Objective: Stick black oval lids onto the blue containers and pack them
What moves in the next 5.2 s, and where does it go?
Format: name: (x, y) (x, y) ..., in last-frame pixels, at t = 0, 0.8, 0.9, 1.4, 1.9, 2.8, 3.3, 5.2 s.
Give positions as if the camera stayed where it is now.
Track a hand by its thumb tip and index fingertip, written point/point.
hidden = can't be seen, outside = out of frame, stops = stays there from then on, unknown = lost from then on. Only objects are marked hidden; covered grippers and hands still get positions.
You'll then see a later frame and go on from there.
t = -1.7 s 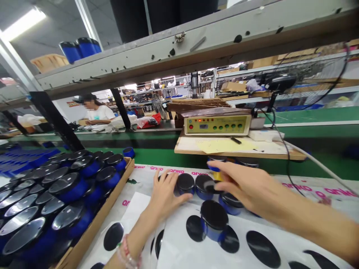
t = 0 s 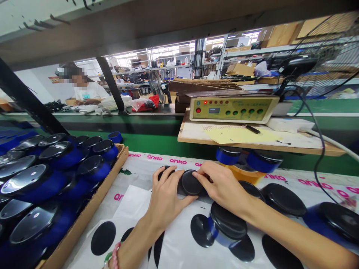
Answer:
blue container with black top: (165, 176) (165, 176) (165, 176) (165, 176) (165, 176) (167, 183) (167, 184) hidden
blue container with black top: (214, 183) (214, 183) (214, 183) (214, 183) (214, 183) (214, 183) (214, 183) (220, 177)
blue container with black top: (227, 225) (222, 216) (217, 212) (216, 210) (216, 210) (216, 210) (216, 210) (229, 213)
black oval lid: (202, 230) (202, 230) (202, 230) (191, 256) (225, 227) (168, 179) (168, 180) hidden
left hand: (194, 193)/(187, 173) (165, 253)/(189, 225) (161, 254)/(188, 227) (151, 267)/(171, 239) (160, 256)/(170, 217) (170, 193)/(162, 169) (171, 192)/(163, 169) (164, 148)/(164, 134)
right hand: (197, 172)/(202, 181) (233, 231)/(216, 207) (225, 227)/(214, 207) outside (234, 235)/(242, 243) (167, 166)/(175, 172) (168, 168)/(175, 173) (240, 240)/(213, 191)

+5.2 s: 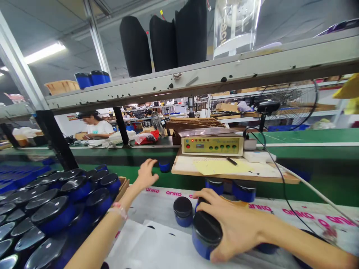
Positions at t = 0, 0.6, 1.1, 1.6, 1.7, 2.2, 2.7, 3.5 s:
blue container with black top: (183, 211) (135, 156) (130, 164) (124, 172) (124, 172) (124, 172) (124, 172) hidden
blue container with black top: (203, 204) hidden hidden (170, 173) (170, 173) (170, 173) hidden hidden
blue container with black top: (206, 234) (160, 200) (157, 171) stops
blue container with black top: (265, 245) (265, 245) (265, 245) (265, 245) (236, 228) (185, 187) (165, 175) (145, 177)
blue container with black top: (262, 229) (262, 229) (262, 229) (262, 229) (262, 229) (263, 232) (200, 229) (159, 173)
blue container with black top: (318, 252) (318, 252) (318, 252) (318, 252) (302, 232) (270, 232) (237, 233) hidden
black oval lid: (183, 206) (135, 154) (130, 161) (124, 169) (124, 169) (124, 169) (124, 169) hidden
left hand: (161, 180)/(161, 167) (140, 161)/(137, 154) unknown
right hand: (219, 263)/(198, 218) (156, 216)/(164, 194) (153, 181)/(163, 166) unknown

